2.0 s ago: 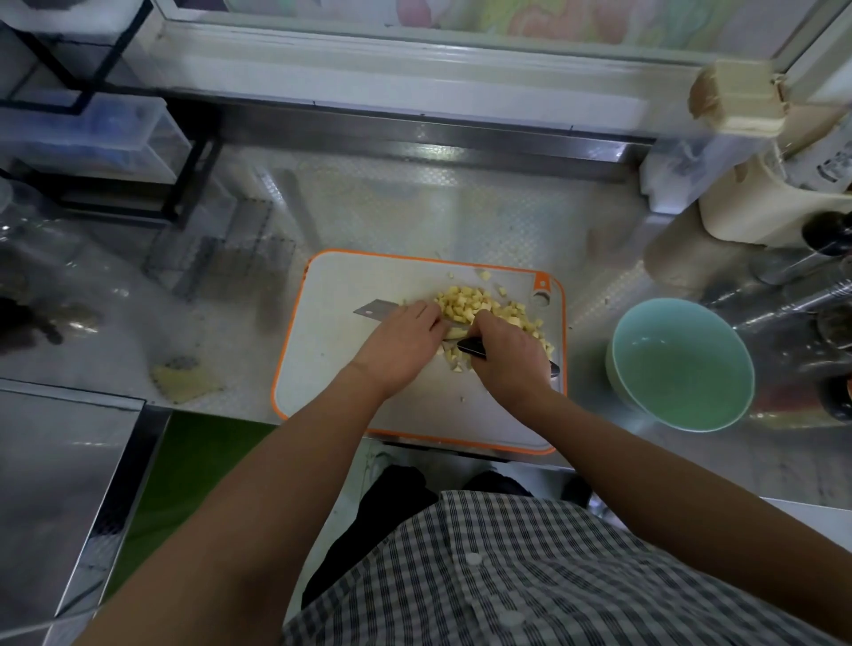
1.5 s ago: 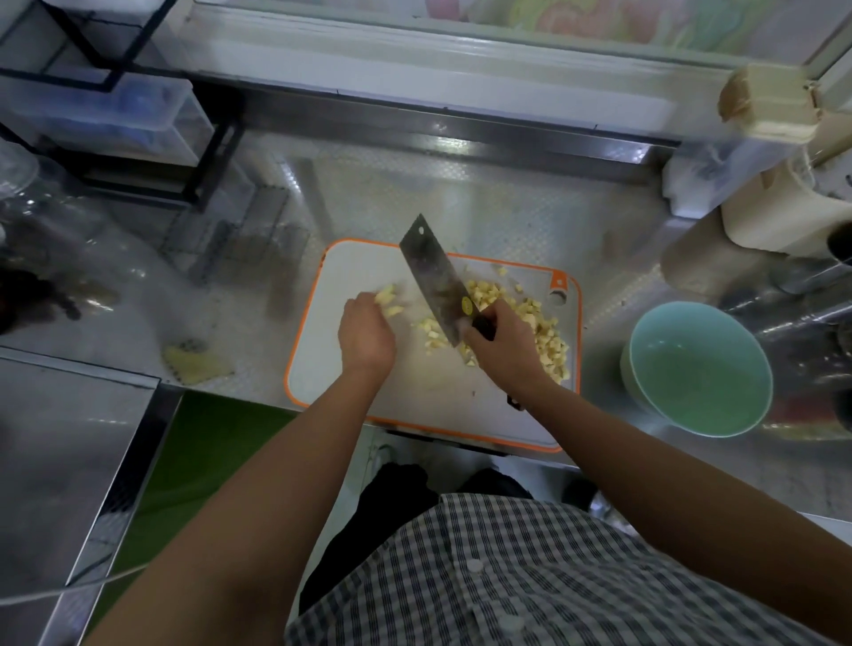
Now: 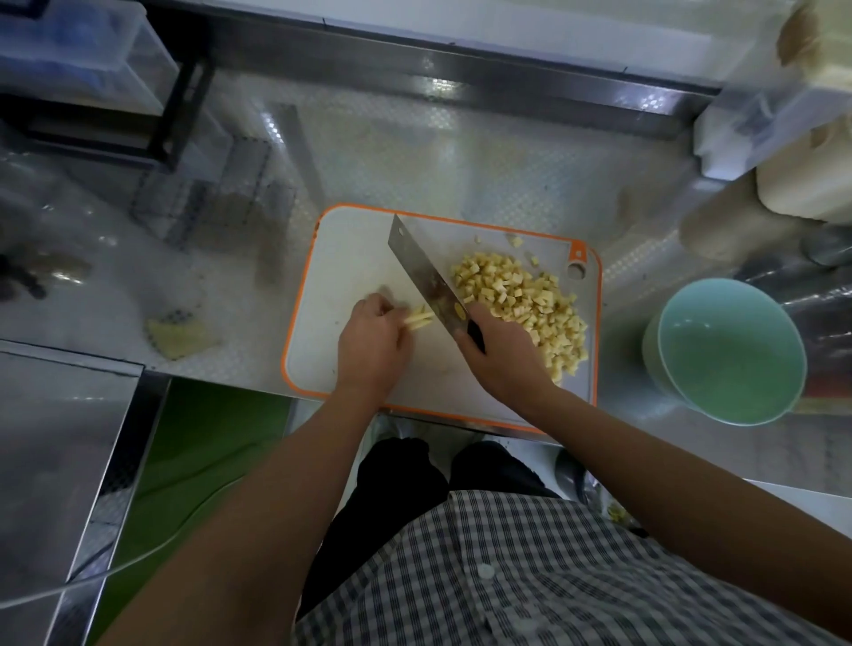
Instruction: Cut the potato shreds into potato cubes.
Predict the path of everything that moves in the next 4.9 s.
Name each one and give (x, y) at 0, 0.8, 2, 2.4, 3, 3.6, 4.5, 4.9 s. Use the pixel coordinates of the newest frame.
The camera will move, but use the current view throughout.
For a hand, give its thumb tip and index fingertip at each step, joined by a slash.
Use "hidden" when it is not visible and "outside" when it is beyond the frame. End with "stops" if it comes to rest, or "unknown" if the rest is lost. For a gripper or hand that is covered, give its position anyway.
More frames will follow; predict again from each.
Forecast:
cleaver with black handle: (441, 296) (422, 301) (405, 301) (400, 299) (396, 299) (387, 310) (462, 303) (479, 294)
bunch of potato strips: (417, 320) (409, 322) (397, 327) (397, 327) (395, 330) (388, 329) hidden hidden
left hand: (402, 330)/(403, 315) (396, 336)/(392, 327) (401, 335)/(386, 321) (395, 336)/(387, 327) (383, 339)/(383, 333) (381, 334)/(385, 332) (386, 339)/(390, 337) (419, 303)/(432, 313)
right hand: (459, 326)/(470, 328) (448, 336)/(452, 329) (437, 342)/(440, 337) (428, 339)/(430, 331) (429, 341)/(433, 335) (417, 345)/(422, 338) (478, 333)/(486, 338) (494, 338)/(504, 336)

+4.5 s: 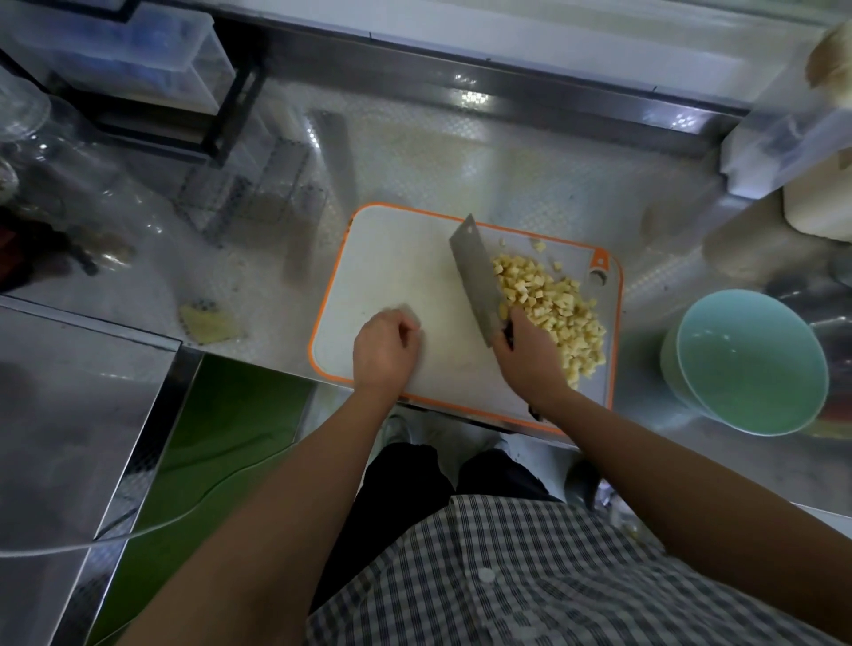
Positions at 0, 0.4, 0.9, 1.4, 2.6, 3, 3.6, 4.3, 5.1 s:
cleaver with black handle: (485, 300) (506, 291) (501, 293) (491, 311) (475, 309) (460, 272) (611, 263) (609, 285) (604, 336)
left hand: (410, 330)/(414, 329) (444, 297)/(455, 308) (477, 271)/(483, 301) (468, 278)/(479, 311) (446, 265)/(456, 302) (434, 244)/(445, 279) (502, 272)/(502, 250) (535, 274)/(533, 252) (514, 302)/(520, 271)
right hand: (498, 330)/(507, 335) (515, 334)/(524, 333) (521, 337)/(515, 302) (510, 311)/(496, 282) (504, 272)/(502, 259) (461, 346)/(477, 286) (612, 316)/(617, 282) (608, 334)/(613, 299) (583, 386)/(591, 348)

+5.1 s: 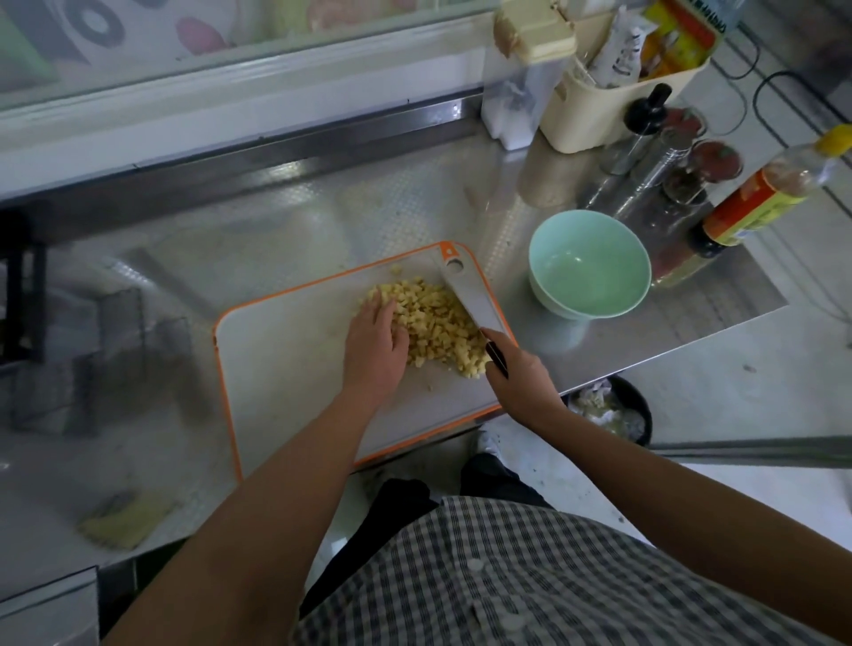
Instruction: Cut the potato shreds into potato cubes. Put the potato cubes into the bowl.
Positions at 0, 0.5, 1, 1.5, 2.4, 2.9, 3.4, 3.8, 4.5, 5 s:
cleaver with black handle: (479, 313) (461, 268) (474, 258) (389, 288) (327, 313) (302, 376) (326, 367) (326, 367) (314, 369) (363, 296)
mint green bowl: (590, 265) (590, 265) (590, 265) (590, 265) (590, 265) (590, 265) (587, 266) (457, 239) (221, 343) (259, 346)
left hand: (400, 325)/(391, 297) (384, 304)/(376, 282) (416, 297)/(414, 272) (390, 320)/(382, 296) (288, 340)/(283, 349) (279, 381)/(281, 374) (464, 293)/(469, 289) (425, 267)/(420, 271) (203, 401)/(188, 387) (229, 395)/(228, 390)
right hand: (492, 359)/(481, 325) (484, 299)/(478, 278) (496, 305)/(492, 289) (421, 325)/(421, 332) (375, 346)/(352, 324) (358, 403)/(334, 378) (561, 333)/(546, 298) (479, 307)/(455, 303) (360, 404)/(340, 379) (394, 315)/(403, 331)

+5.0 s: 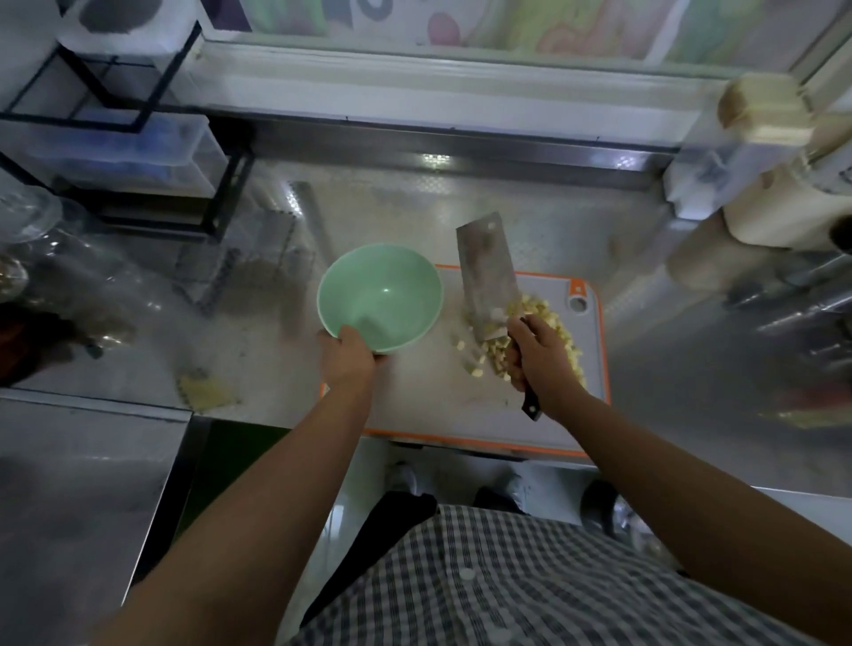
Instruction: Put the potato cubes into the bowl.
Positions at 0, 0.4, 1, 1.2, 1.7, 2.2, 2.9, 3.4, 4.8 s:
cleaver with black handle: (494, 293) (562, 315) (599, 320) (613, 319) (620, 378) (586, 356) (591, 326) (437, 264) (436, 265)
pile of potato cubes: (526, 338) (526, 338) (526, 338) (526, 338) (526, 338) (531, 336) (542, 312) (407, 248) (522, 318)
left hand: (347, 327)/(342, 323) (401, 318)/(365, 281) (549, 345)/(562, 338) (541, 336)/(555, 324) (535, 343)/(522, 314) (581, 351)/(553, 312) (583, 308)/(564, 276) (426, 249)/(396, 218) (425, 301)/(428, 282)
right hand: (510, 322)/(513, 339) (577, 337)/(577, 348) (612, 337)/(617, 358) (627, 332)/(633, 359) (634, 394)/(633, 421) (592, 387)/(591, 409) (594, 353)/(588, 376) (454, 304)/(454, 318) (457, 298)/(450, 310)

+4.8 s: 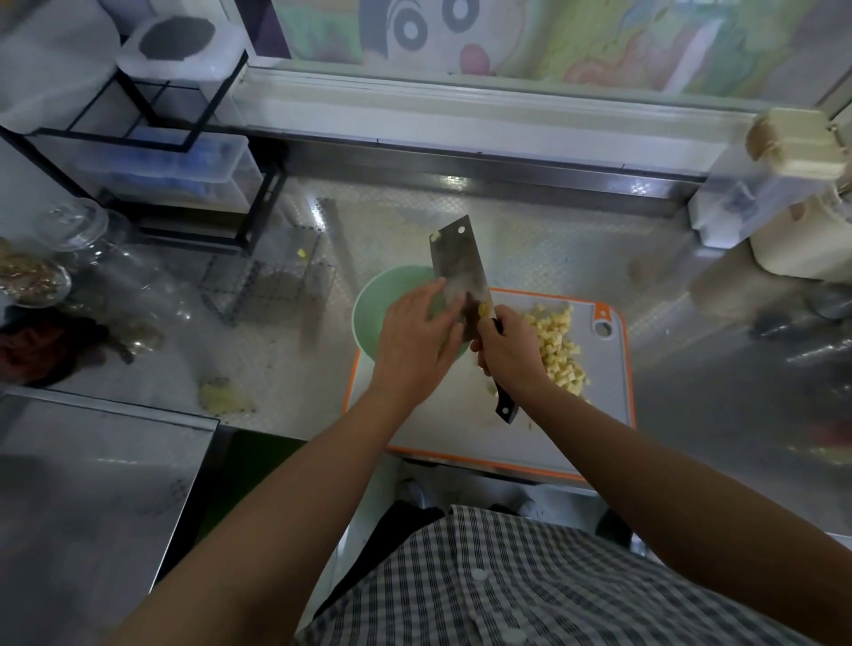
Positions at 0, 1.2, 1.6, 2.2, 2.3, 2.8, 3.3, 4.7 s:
cleaver with black handle: (466, 286) (486, 334) (505, 311) (402, 249) (377, 237) (325, 227) (343, 219) (642, 423)
left hand: (454, 321)/(456, 303) (445, 296)/(427, 270) (437, 342)/(447, 316) (328, 252)/(333, 250) (316, 252)/(317, 254) (301, 250)/(303, 254) (301, 221)/(302, 227) (548, 383)/(526, 350)
right hand: (485, 319)/(477, 331) (512, 342)/(516, 367) (522, 331)/(521, 350) (406, 298)/(413, 283) (386, 284)/(391, 272) (338, 263)/(335, 254) (349, 258)/(352, 250) (659, 442)/(655, 465)

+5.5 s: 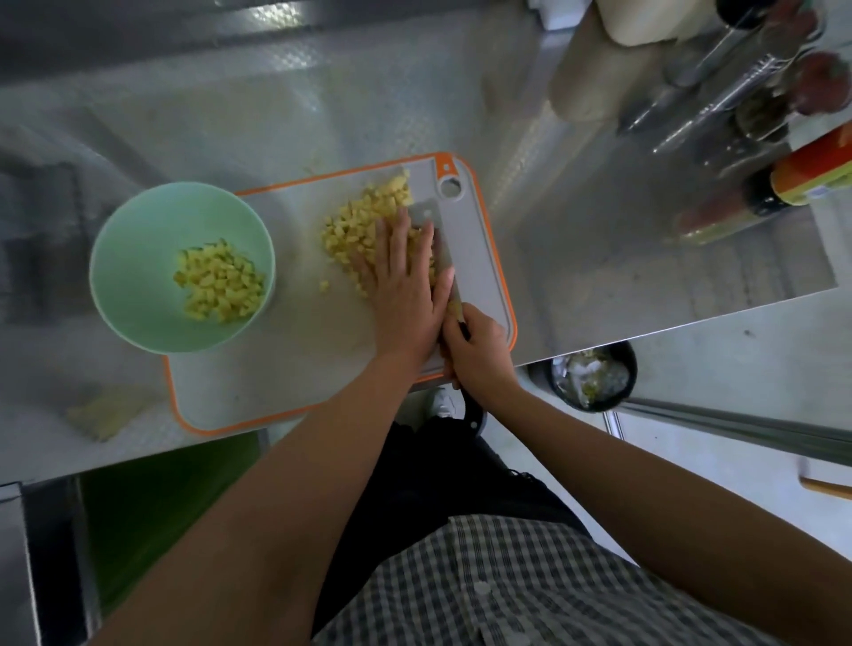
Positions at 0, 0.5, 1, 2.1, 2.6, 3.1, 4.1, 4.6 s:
cleaver with black handle: (445, 280) (438, 254) (234, 252) (248, 269) (399, 216) (463, 187) (428, 256) (309, 235)
pile of potato cubes: (387, 244) (392, 222) (194, 220) (363, 243) (363, 243) (363, 243) (375, 212) (224, 186)
left hand: (445, 268)/(428, 229) (431, 234)/(418, 200) (204, 222)/(200, 218) (209, 244)/(155, 211) (300, 222)/(310, 212) (355, 206)/(343, 190) (405, 225)/(396, 196) (263, 187)/(245, 161)
right hand: (447, 310)/(448, 339) (443, 290)/(441, 322) (268, 285)/(279, 317) (292, 277)/(304, 298) (427, 218)/(432, 255) (490, 199)/(491, 201) (445, 256)/(443, 265) (330, 234)/(330, 245)

